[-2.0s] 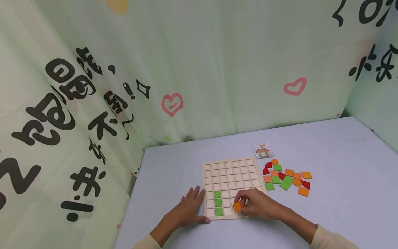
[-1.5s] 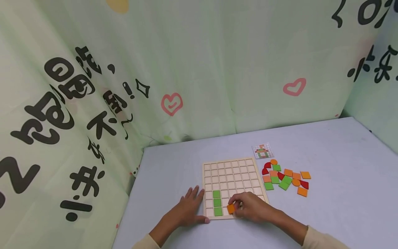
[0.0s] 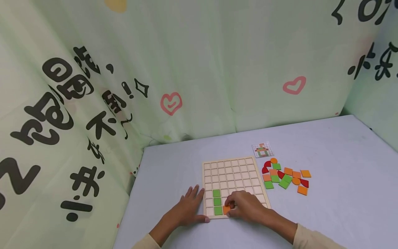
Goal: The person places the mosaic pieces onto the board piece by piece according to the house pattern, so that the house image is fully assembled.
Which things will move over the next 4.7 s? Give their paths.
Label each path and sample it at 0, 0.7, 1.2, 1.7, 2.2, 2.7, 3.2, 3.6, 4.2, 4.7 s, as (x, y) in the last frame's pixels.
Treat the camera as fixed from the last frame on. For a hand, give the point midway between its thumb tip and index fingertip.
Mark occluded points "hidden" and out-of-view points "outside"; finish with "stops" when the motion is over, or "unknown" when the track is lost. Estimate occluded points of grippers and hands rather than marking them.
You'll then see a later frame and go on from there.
orange square tile: (302, 190) (302, 190) (302, 190) (302, 190) (302, 190) (301, 189) (302, 191) (303, 192) (304, 192) (291, 192)
right hand: (231, 208) (233, 206) (259, 197) (283, 189) (299, 185) (303, 186) (303, 190) (302, 192) (303, 191) (293, 193)

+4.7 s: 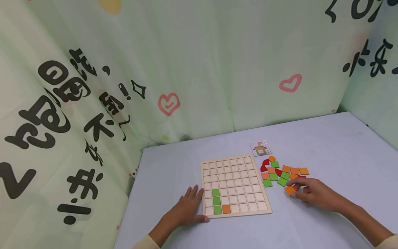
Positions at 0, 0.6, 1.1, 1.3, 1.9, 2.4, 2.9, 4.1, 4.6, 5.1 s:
orange square tile: (290, 190) (267, 194) (249, 199) (244, 201) (236, 206) stops
right hand: (291, 190) (270, 193) (253, 198) (249, 200) (240, 205) (239, 207) (239, 207) (264, 185) (269, 182) (269, 184)

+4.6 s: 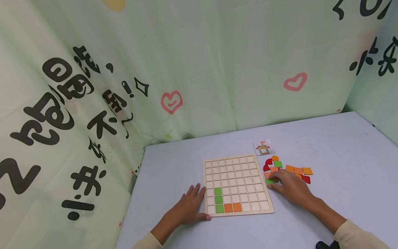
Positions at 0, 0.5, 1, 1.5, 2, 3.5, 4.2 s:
green square tile: (269, 182) (269, 183) (272, 186) (273, 186) (272, 187) (249, 201) (245, 206)
right hand: (272, 182) (271, 184) (272, 187) (272, 186) (270, 188) (252, 201) (250, 206)

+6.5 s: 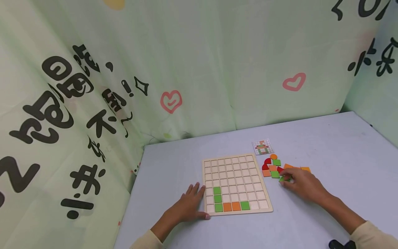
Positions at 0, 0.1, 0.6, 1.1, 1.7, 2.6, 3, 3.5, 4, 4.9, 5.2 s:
green square tile: (283, 180) (283, 180) (283, 180) (283, 181) (284, 181) (283, 183) (278, 186) (265, 189) (258, 191) (246, 197) (243, 196)
right hand: (284, 179) (285, 179) (286, 180) (285, 182) (287, 182) (285, 183) (279, 186) (267, 189) (260, 191) (250, 195) (247, 195)

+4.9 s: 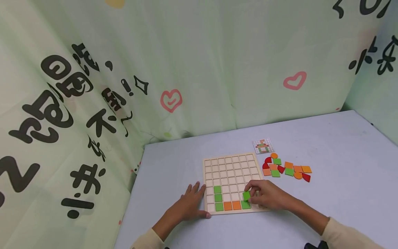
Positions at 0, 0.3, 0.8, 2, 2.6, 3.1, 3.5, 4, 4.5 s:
right hand: (250, 195) (247, 194) (247, 195) (247, 194) (248, 194) (270, 180) (276, 175) stops

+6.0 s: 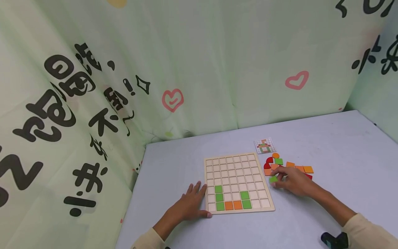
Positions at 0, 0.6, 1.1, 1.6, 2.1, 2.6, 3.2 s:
green square tile: (274, 179) (262, 182) (252, 184) (247, 185) (244, 186) stops
right hand: (274, 180) (265, 181) (255, 183) (250, 184) (247, 185) stops

